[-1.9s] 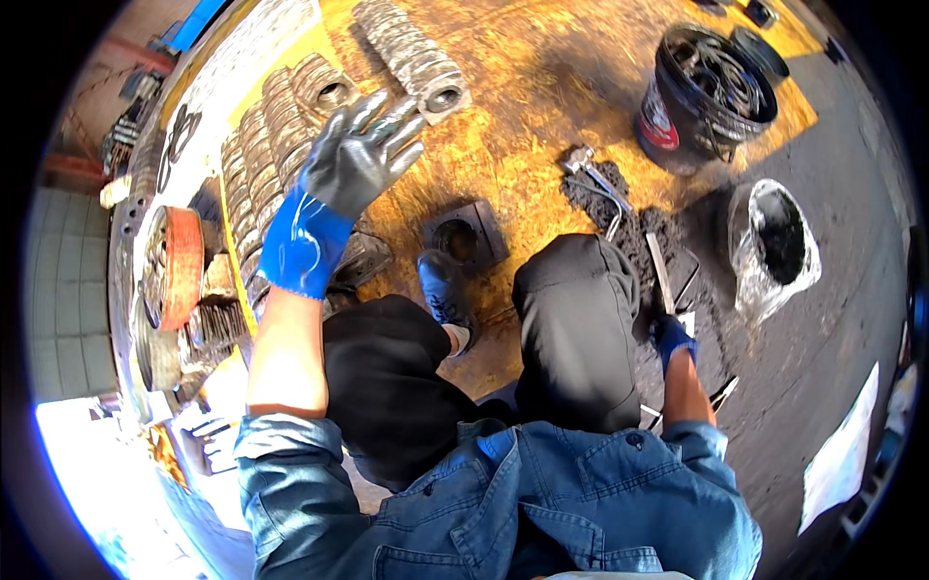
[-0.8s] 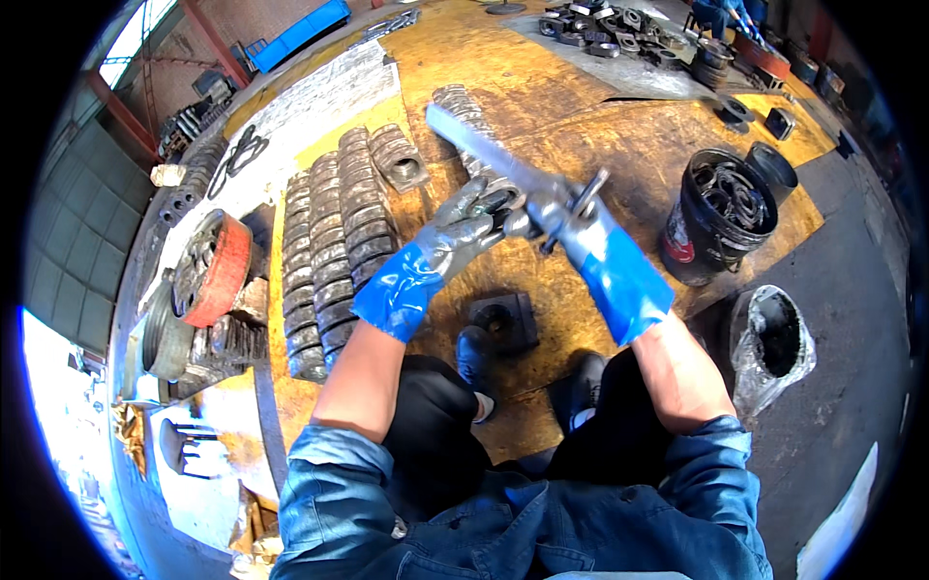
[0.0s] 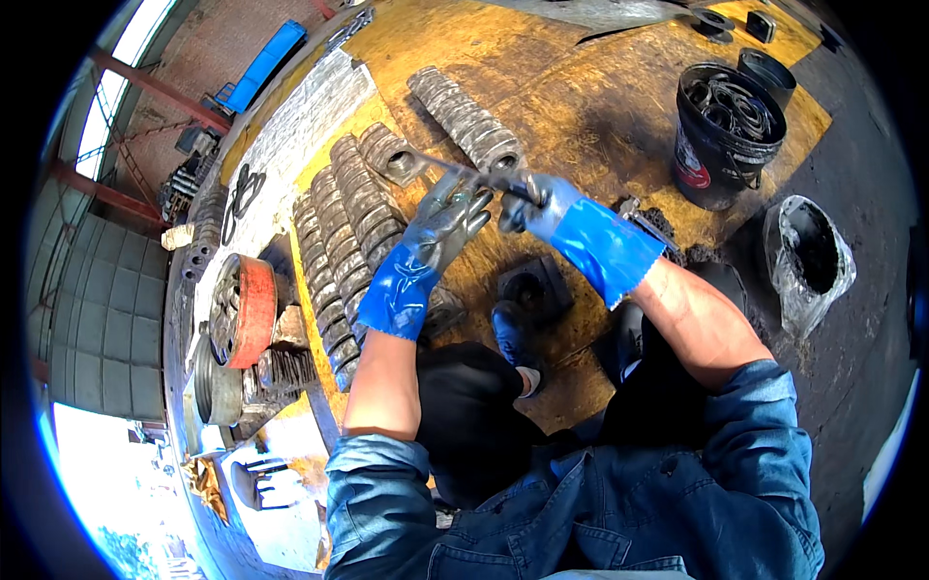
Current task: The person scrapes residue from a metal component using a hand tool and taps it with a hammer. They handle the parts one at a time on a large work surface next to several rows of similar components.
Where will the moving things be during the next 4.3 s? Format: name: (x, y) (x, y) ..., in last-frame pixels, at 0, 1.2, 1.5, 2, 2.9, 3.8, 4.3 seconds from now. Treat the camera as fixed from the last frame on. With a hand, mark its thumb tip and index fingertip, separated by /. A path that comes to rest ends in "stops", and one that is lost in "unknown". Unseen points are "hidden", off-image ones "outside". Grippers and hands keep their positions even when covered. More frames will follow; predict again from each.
flat metal scraper with crossbar handle: (467, 174) (503, 166) (489, 196) (508, 173) (497, 184) (486, 203) (531, 216)
left hand: (455, 202)/(455, 168) (406, 165)/(427, 156) (384, 173)/(412, 160) (391, 171)/(416, 159) (384, 163)/(407, 161) (429, 175)/(402, 151) (385, 170)/(375, 156)
right hand: (507, 201)/(490, 187) (523, 188)/(512, 190) (522, 208)/(516, 215) (551, 188)/(545, 192) (528, 202)/(522, 199) (550, 231)/(518, 206) (563, 222)/(554, 217)

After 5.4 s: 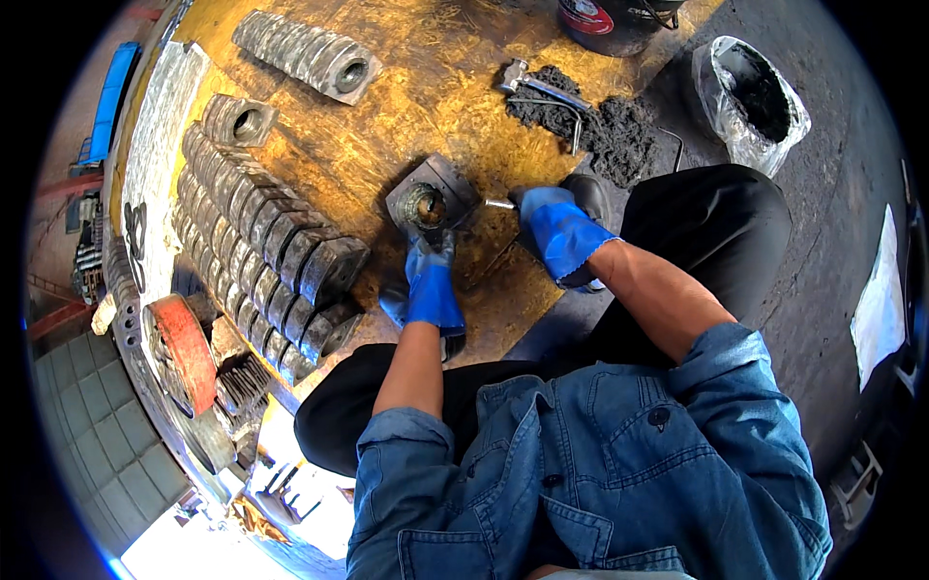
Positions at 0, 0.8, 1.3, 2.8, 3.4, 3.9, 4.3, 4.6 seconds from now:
flat metal scraper with crossbar handle: (504, 203) (494, 211) (492, 200) (512, 183) (502, 183) (489, 185) (482, 183) (477, 180)
left hand: (448, 231)/(412, 219) (438, 238)/(417, 230) (437, 243)/(416, 234) (433, 240)/(427, 231) (439, 241)/(427, 232) (436, 238)/(428, 233) (442, 243)/(426, 229) (428, 234)/(425, 229)
right hand: (525, 214)/(522, 209) (512, 232)/(499, 215) (514, 226)/(492, 203) (523, 189)/(517, 194) (515, 189)/(504, 196) (514, 199)/(506, 199) (497, 197)/(490, 199) (486, 193)/(473, 199)

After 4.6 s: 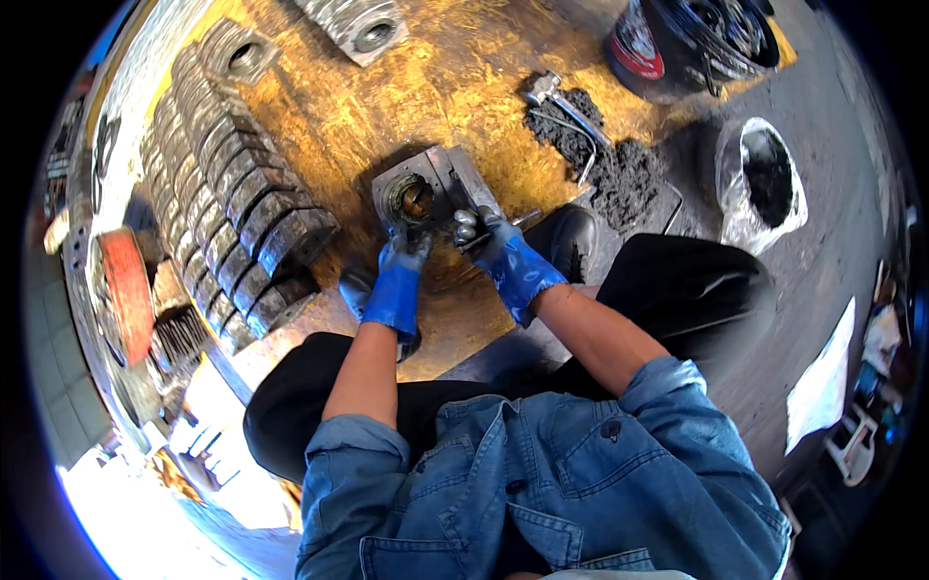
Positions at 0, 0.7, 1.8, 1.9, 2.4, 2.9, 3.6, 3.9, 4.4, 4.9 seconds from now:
flat metal scraper with crossbar handle: (475, 187) (457, 159) (411, 182) (404, 177) (393, 176) (406, 182) (400, 200) (403, 198) (400, 180) (415, 181)
left hand: (404, 227)/(402, 220) (428, 225)/(418, 212) (436, 217)/(418, 210) (428, 217)/(414, 209) (439, 211)/(426, 201) (450, 202)/(440, 196) (444, 213)/(421, 210) (436, 216)/(424, 209) (433, 221)/(422, 210) (447, 213)/(451, 207)
right hand: (480, 202)/(465, 205) (484, 178)/(469, 181) (428, 176)/(441, 174) (417, 174)/(426, 171) (403, 166)/(401, 166) (418, 170)/(427, 168) (407, 189)/(420, 181) (410, 190)/(427, 189) (404, 178)/(420, 177) (432, 171)/(443, 163)

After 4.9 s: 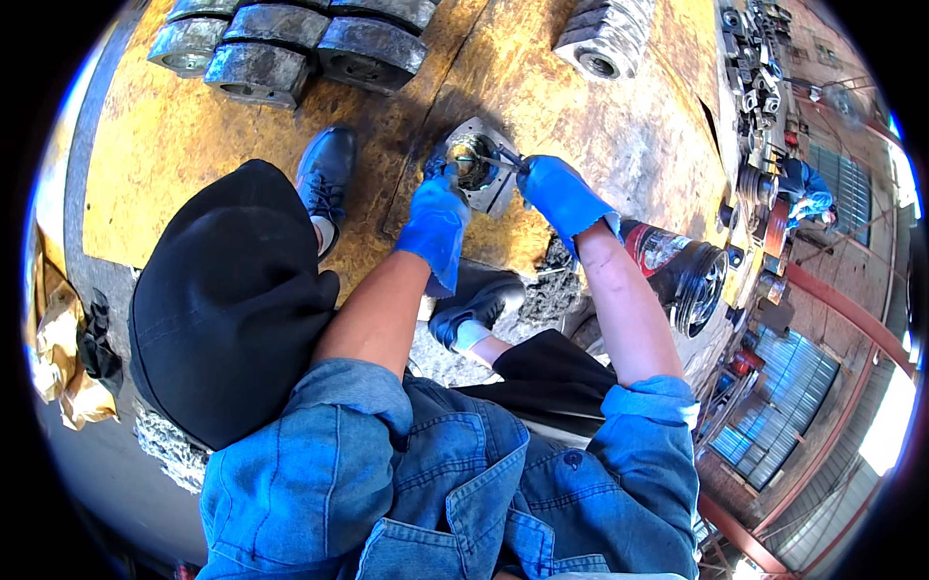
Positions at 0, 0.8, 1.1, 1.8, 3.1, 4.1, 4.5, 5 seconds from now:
flat metal scraper with crossbar handle: (498, 162) (471, 174) (504, 169) (471, 148) (495, 164) (488, 174) (483, 180) (470, 189)
left hand: (450, 188)/(454, 187) (423, 160)/(422, 153) (439, 165)/(440, 163) (432, 164)/(433, 157) (422, 168)/(429, 153) (426, 165)/(432, 149) (421, 166)/(426, 150) (427, 165)/(438, 153)
right hand: (524, 179)/(529, 181) (495, 184)/(481, 189) (522, 174)/(508, 175) (482, 164)/(476, 155) (517, 182)/(505, 175) (504, 195)/(501, 200) (490, 198)/(476, 188) (470, 199)/(462, 192)

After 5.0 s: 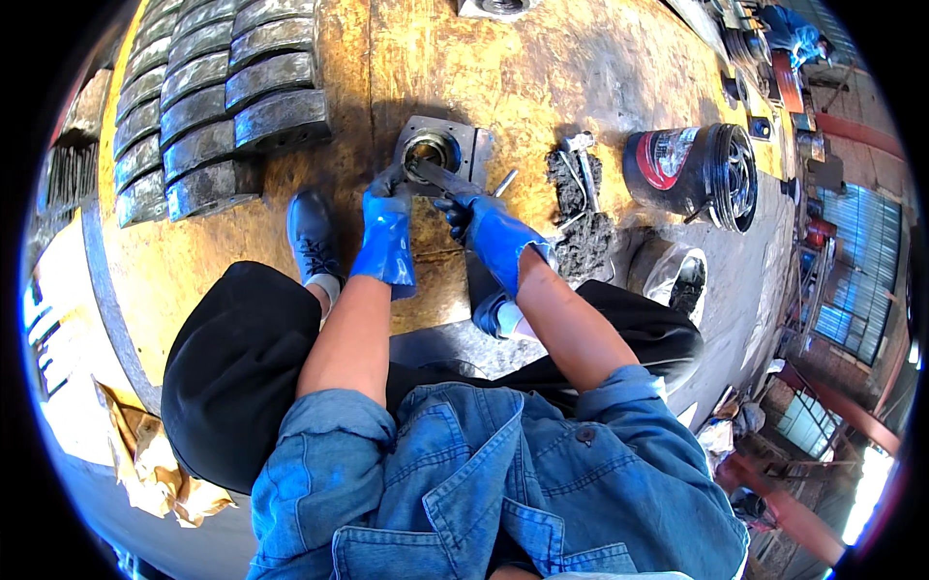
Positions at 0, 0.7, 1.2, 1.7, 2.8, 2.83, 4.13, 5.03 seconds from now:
flat metal scraper with crossbar handle: (450, 183) (490, 172) (733, 231) (677, 335) (749, 216) (747, 213) (453, 164) (472, 163)
left hand: (402, 180)/(406, 165) (389, 183)/(393, 164) (396, 173)/(399, 161) (400, 196)/(405, 190) (379, 200)/(379, 192) (379, 205)/(379, 197) (423, 204)/(423, 202) (423, 204)/(421, 193)
right hand: (454, 192)/(445, 189) (510, 187)/(502, 184) (740, 263)/(729, 256) (666, 326)/(663, 323) (735, 270)/(733, 255) (733, 257)/(731, 237) (491, 159)/(497, 159) (484, 156)/(470, 165)

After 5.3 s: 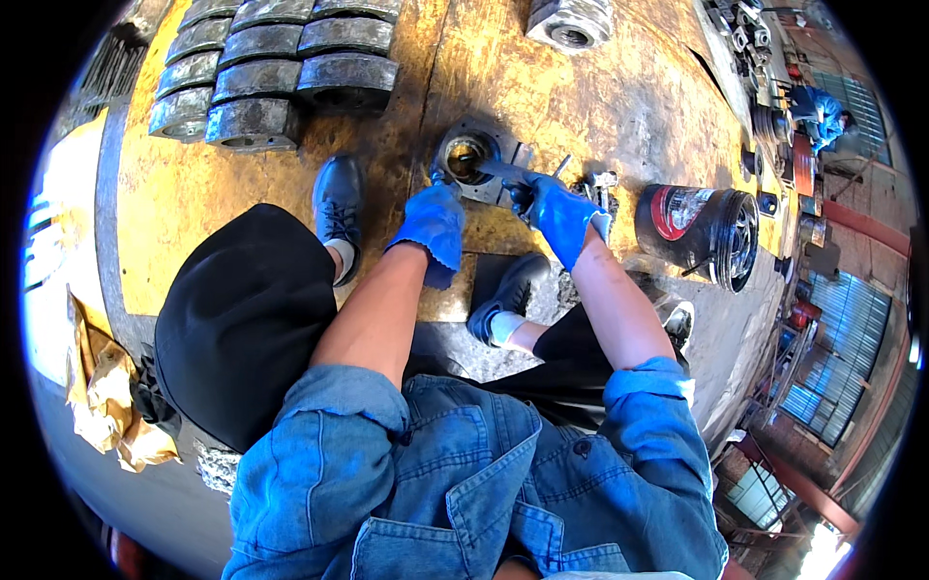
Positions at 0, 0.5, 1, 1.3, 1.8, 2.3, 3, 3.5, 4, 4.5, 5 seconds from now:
flat metal scraper with crossbar handle: (511, 173) (508, 164) (500, 158) (512, 154) (468, 143) (464, 159) (500, 163) (496, 191) (604, 177) (702, 342) (650, 339)
left hand: (451, 203)/(451, 193) (446, 204)/(448, 194) (442, 208)/(444, 196) (447, 199)/(445, 194) (450, 195)/(444, 197) (449, 193)/(441, 193) (437, 192)/(436, 191) (436, 209)/(448, 184) (437, 203)/(457, 182) (424, 197)/(441, 186) (400, 152)/(403, 153)
right hand: (524, 172)/(510, 177) (526, 165)/(516, 170) (522, 159)/(509, 160) (519, 156)/(504, 160) (482, 157)/(483, 154) (500, 156)/(497, 154) (511, 169)/(492, 170) (499, 196)/(487, 191) (628, 209)/(611, 205) (701, 354)/(695, 346) (635, 359)/(635, 352)

